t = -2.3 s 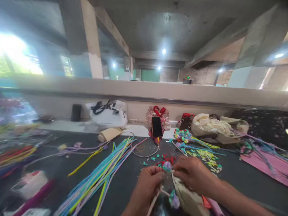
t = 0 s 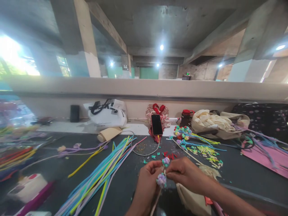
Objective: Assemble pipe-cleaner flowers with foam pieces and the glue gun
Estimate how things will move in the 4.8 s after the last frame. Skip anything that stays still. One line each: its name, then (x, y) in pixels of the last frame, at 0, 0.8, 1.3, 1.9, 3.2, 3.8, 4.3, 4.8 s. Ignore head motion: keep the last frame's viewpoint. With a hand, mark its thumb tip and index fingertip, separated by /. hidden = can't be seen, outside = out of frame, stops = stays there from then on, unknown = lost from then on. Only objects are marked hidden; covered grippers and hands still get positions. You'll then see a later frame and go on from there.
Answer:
two-bloom purple pipe-cleaner flower branch: (163, 176) (168, 180) (161, 167) (152, 165) (163, 168) (163, 172) stops
left hand: (166, 167)/(165, 167) (171, 173)/(166, 178) (162, 166)/(159, 169) (154, 157)/(153, 161) (161, 161)/(163, 163) (162, 165)/(162, 168) (164, 167)/(165, 168) (163, 166)/(165, 169)
right hand: (167, 175)/(169, 183) (182, 179)/(182, 184) (162, 179)/(163, 183) (173, 169)/(168, 174) (162, 169)/(163, 180) (163, 176)/(164, 184) (167, 180)/(166, 180) (169, 189)/(166, 183)

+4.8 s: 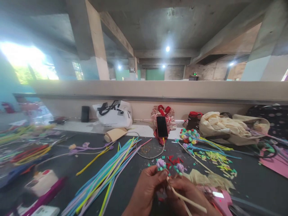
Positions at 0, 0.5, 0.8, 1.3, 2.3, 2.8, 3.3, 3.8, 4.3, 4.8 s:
two-bloom purple pipe-cleaner flower branch: (168, 180) (170, 179) (170, 179) (169, 175) (169, 175) (168, 177) (168, 179) (168, 176) (169, 180) (172, 192)
left hand: (168, 172)/(169, 175) (169, 176)/(171, 177) (169, 176)/(171, 178) (167, 169)/(167, 175) (167, 172)/(166, 177) (167, 171)/(169, 178) (166, 174)/(164, 177) (167, 171)/(168, 173) (170, 174)/(168, 185) (173, 188)/(172, 195)
right hand: (173, 199)/(170, 192) (171, 180)/(175, 194) (173, 184)/(174, 195) (168, 177)/(176, 186) (169, 184)/(171, 189) (170, 179)/(172, 185) (169, 178)/(173, 185) (169, 176)/(171, 183) (177, 183)/(178, 187) (181, 177)/(182, 182)

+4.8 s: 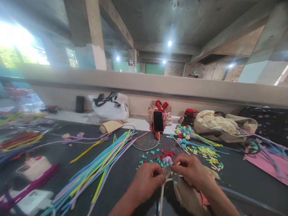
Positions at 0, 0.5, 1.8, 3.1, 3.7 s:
two-bloom purple pipe-cleaner flower branch: (164, 181) (156, 168) (158, 163) (161, 164) (161, 163)
left hand: (165, 177)/(163, 183) (158, 163)/(157, 168) (158, 157)/(157, 167) (156, 157)/(160, 158) (157, 156)/(157, 158)
right hand: (173, 168)/(174, 172) (157, 179)/(154, 184) (159, 170)/(162, 175) (163, 167)/(166, 173) (162, 166)/(163, 172)

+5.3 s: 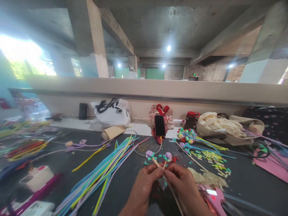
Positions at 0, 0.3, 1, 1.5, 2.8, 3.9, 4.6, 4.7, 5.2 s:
left hand: (163, 167)/(165, 168) (162, 167)/(164, 175) (162, 166)/(164, 173) (165, 170)/(165, 172) (163, 167)/(164, 172) (167, 171)/(167, 170) (161, 167)/(163, 168) (161, 167)/(162, 168) (162, 168)/(162, 171)
right hand: (165, 171)/(164, 178) (166, 169)/(164, 169) (165, 169)/(164, 170) (162, 169)/(164, 179) (162, 172)/(162, 178) (166, 167)/(165, 176) (161, 173)/(160, 172) (163, 172)/(162, 173) (163, 173)/(162, 175)

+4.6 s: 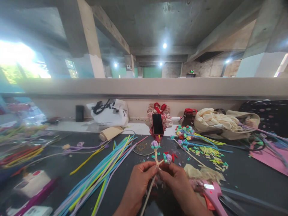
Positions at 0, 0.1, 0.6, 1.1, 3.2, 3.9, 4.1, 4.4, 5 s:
right hand: (158, 171)/(157, 171) (160, 170)/(160, 171) (160, 171)/(160, 173) (161, 171)/(163, 178) (162, 174)/(160, 180) (158, 176)/(161, 182) (161, 177)/(161, 182) (163, 174)/(166, 181) (165, 163)/(167, 172)

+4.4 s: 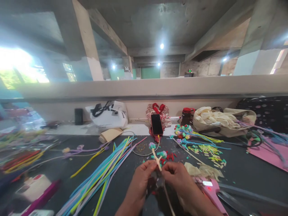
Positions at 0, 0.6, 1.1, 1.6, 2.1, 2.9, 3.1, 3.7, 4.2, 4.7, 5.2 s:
two-bloom purple pipe-cleaner flower branch: (159, 166) (153, 163) (155, 163) (153, 164) (150, 160) (150, 161) (150, 162) (149, 161) (146, 161) (151, 158) (165, 158)
single purple pipe-cleaner flower with cream stem: (186, 151) (186, 151) (186, 151) (186, 151) (172, 138) (175, 141) (177, 147) (136, 176) (151, 161) (163, 155) (178, 162)
left hand: (159, 163)/(161, 167) (155, 163)/(156, 167) (159, 166)/(158, 167) (155, 165)/(154, 163) (153, 162)/(155, 162) (151, 160)/(152, 158) (151, 159)/(152, 158) (148, 159)/(151, 156) (147, 157)/(150, 154) (151, 163)/(155, 158) (169, 165)/(169, 156)
right hand: (162, 173)/(165, 180) (164, 162)/(167, 171) (159, 171)/(162, 175) (161, 165)/(161, 172) (175, 142)/(174, 143) (176, 140)/(176, 141) (174, 137)/(174, 141) (143, 176)/(145, 179) (145, 172)/(147, 172) (161, 158)/(160, 162) (171, 159)/(169, 163)

